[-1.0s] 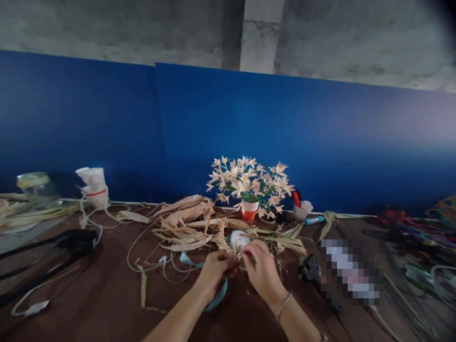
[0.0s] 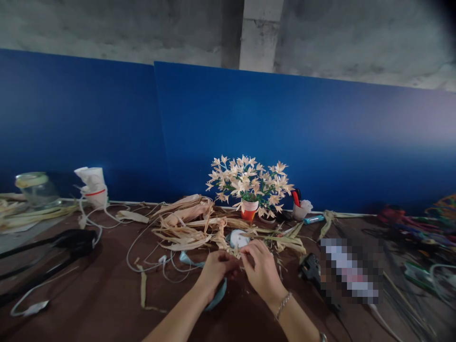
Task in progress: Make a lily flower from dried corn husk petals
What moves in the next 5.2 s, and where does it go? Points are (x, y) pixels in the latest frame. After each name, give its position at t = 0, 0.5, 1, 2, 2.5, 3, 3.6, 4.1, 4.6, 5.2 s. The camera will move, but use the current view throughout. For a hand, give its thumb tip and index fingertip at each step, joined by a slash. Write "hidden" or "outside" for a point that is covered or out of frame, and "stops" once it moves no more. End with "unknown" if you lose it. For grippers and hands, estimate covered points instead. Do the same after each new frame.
left hand: (240, 259)/(236, 264) (241, 261)/(238, 265) (239, 258)/(237, 259) (237, 257)/(238, 251) (238, 260)/(237, 251) (237, 257)/(238, 258) (236, 258)/(240, 259) (235, 258)/(240, 258) (235, 255)/(235, 257) (235, 255)/(238, 252)
right hand: (246, 253)/(241, 256) (246, 253)/(241, 255) (246, 248)/(248, 258) (241, 255)/(244, 266) (244, 257)/(245, 265) (244, 256)/(243, 262) (245, 257)/(246, 267) (244, 257)/(246, 265) stops

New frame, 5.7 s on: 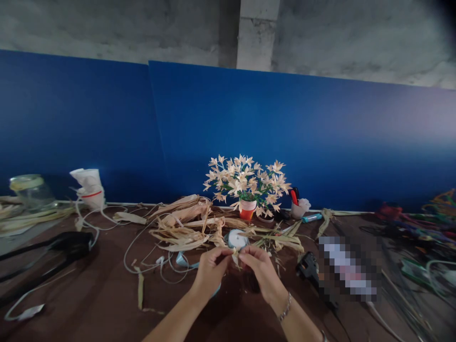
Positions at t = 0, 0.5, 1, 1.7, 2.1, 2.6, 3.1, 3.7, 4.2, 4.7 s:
small corn husk flower: (236, 256) (239, 259) (236, 257) (238, 260) (236, 259) (234, 253) (231, 243) stops
black hot glue gun: (309, 268) (309, 268) (309, 268) (309, 268) (309, 268) (309, 268) (308, 268) (280, 259) (244, 266) (245, 266)
right hand: (239, 255)/(242, 264) (246, 256)/(240, 244) (244, 259)/(239, 263) (243, 261)/(243, 266) (240, 259)/(242, 268) (239, 255)/(237, 262) (311, 271)/(321, 270) (283, 265)/(280, 257) (251, 273)/(242, 264) (252, 271)/(244, 263)

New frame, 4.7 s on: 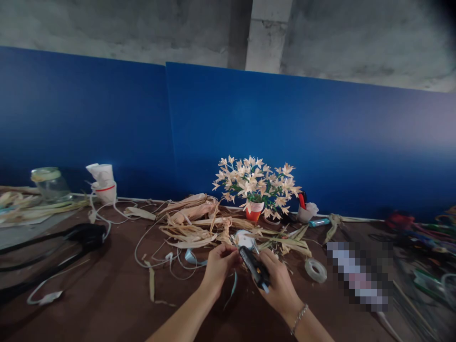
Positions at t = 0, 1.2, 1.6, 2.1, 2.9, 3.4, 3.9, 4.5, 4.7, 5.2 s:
small corn husk flower: (239, 246) (239, 246) (241, 251) (240, 248) (227, 234) (227, 235) (238, 246) (241, 252) (240, 247) (238, 243)
black hot glue gun: (254, 267) (255, 266) (258, 271) (298, 271) (315, 277) stops
left hand: (242, 250)/(238, 254) (241, 250)/(238, 253) (243, 257)/(240, 260) (239, 248)/(236, 250) (229, 242)/(228, 244) (230, 243)/(229, 244) (239, 250)/(238, 253) stops
right hand: (260, 272)/(253, 264) (262, 274)/(255, 266) (262, 275)/(259, 270) (308, 292)/(302, 273) (251, 260)/(250, 263) (243, 260)/(240, 263) (249, 255)/(247, 257) (250, 258)/(248, 261) (248, 260)/(248, 264) (247, 256)/(245, 259)

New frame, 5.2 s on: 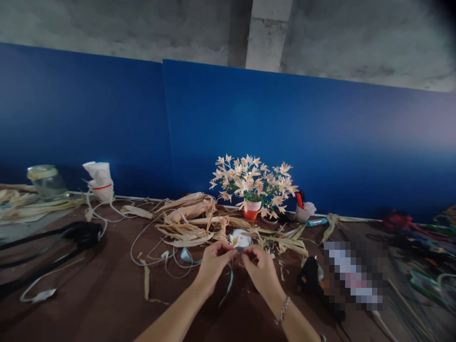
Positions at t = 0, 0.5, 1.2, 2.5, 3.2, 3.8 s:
small corn husk flower: (234, 242) (236, 244) (234, 243) (239, 253) stops
left hand: (237, 251)/(233, 252) (238, 253)/(233, 253) (236, 251)/(232, 253) (235, 258)/(240, 251) (235, 260)/(239, 269) (235, 260)/(240, 262)
right hand: (243, 255)/(241, 258) (242, 254)/(243, 261) (243, 252)/(243, 256) (246, 254)/(248, 263) (246, 255)/(248, 266) (244, 256)/(243, 263)

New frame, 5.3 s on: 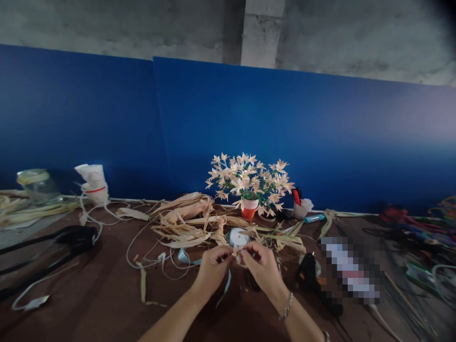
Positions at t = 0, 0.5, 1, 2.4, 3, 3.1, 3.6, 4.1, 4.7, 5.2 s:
small corn husk flower: (237, 254) (229, 242) (224, 237) (222, 236) (222, 237) (225, 241) (232, 250) (232, 253) (236, 250) (231, 252)
black-handled scissors: (253, 281) (253, 281) (258, 267) (246, 265) (247, 277) (245, 280) (240, 292) stops
left hand: (234, 256)/(238, 260) (232, 246)/(231, 248) (228, 243)/(225, 248) (226, 244)/(222, 249) (225, 243)/(222, 246) (226, 245)/(223, 248) (228, 250)/(227, 250) (234, 253)/(235, 252) (227, 248)/(221, 230) (226, 252)/(230, 250)
right hand: (243, 250)/(240, 255) (253, 247)/(249, 249) (268, 276)/(264, 264) (251, 272)/(239, 265) (253, 283)/(243, 275) (251, 287)/(241, 279) (241, 276)/(234, 273) (235, 257)/(240, 269) (237, 254)/(239, 264) (234, 259)/(237, 267)

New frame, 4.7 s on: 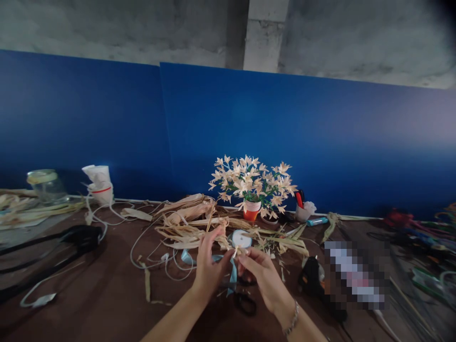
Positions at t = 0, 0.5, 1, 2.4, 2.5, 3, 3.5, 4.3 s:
left hand: (230, 249)/(224, 232) (229, 253)/(233, 252) (231, 253)/(232, 257) (243, 261)/(241, 250) (241, 259)/(241, 252) (238, 259)/(238, 263) (235, 252)/(234, 256) (240, 256)/(232, 263)
right hand: (240, 255)/(242, 266) (237, 260)/(240, 269) (240, 257)/(243, 268) (252, 250)/(252, 253) (252, 251)/(252, 255) (246, 252)/(247, 260) (245, 255)/(245, 257) (231, 268)/(230, 266)

